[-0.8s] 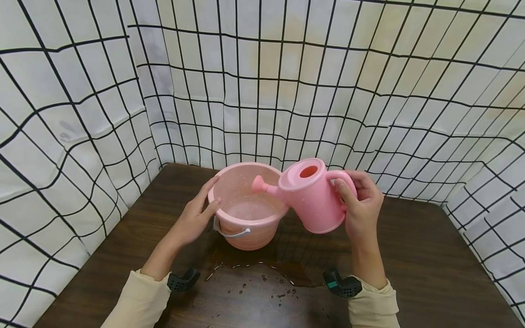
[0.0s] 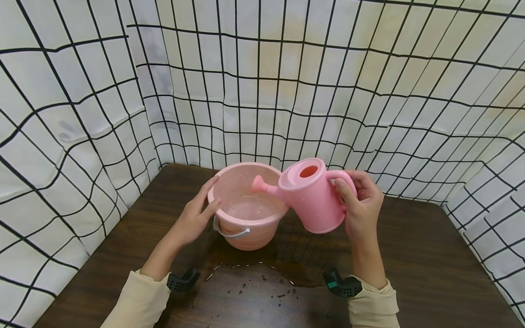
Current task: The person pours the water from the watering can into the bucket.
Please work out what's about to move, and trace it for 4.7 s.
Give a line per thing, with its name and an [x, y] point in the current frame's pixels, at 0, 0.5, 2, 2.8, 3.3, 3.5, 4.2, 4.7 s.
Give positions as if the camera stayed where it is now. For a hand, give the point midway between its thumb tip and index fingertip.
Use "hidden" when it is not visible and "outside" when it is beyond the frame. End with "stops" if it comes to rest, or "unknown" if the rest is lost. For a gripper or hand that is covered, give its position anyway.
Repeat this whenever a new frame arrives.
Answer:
pink watering can: [313, 197] [313, 197] [311, 195] [310, 194] [307, 192] [306, 190] [299, 186] [290, 185]
right hand: [327, 177] [327, 177] [323, 173] [321, 172] [315, 169] [312, 167] [295, 159] [279, 158]

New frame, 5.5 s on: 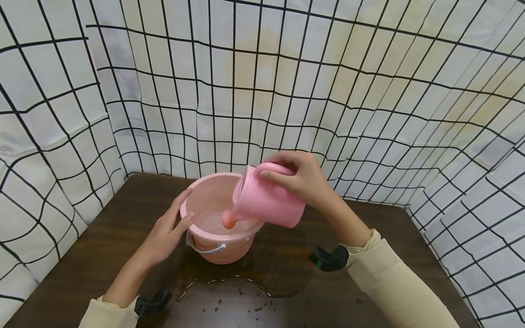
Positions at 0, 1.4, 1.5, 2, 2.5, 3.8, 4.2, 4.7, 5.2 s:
pink watering can: [268, 197] [270, 196] [271, 196] [270, 195] [269, 196] [260, 196] [255, 196] [252, 197] [245, 199]
right hand: [252, 172] [254, 170] [253, 169] [252, 168] [251, 168] [242, 170] [237, 171] [232, 171] [225, 173]

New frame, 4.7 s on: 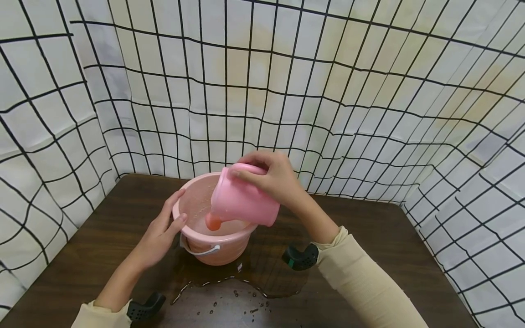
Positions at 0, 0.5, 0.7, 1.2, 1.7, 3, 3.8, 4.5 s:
pink watering can: [245, 197] [239, 199] [239, 201] [243, 201] [252, 198] [283, 204] [311, 222] [303, 235]
right hand: [225, 171] [217, 173] [217, 173] [224, 173] [243, 172] [298, 188] [329, 221] [317, 238]

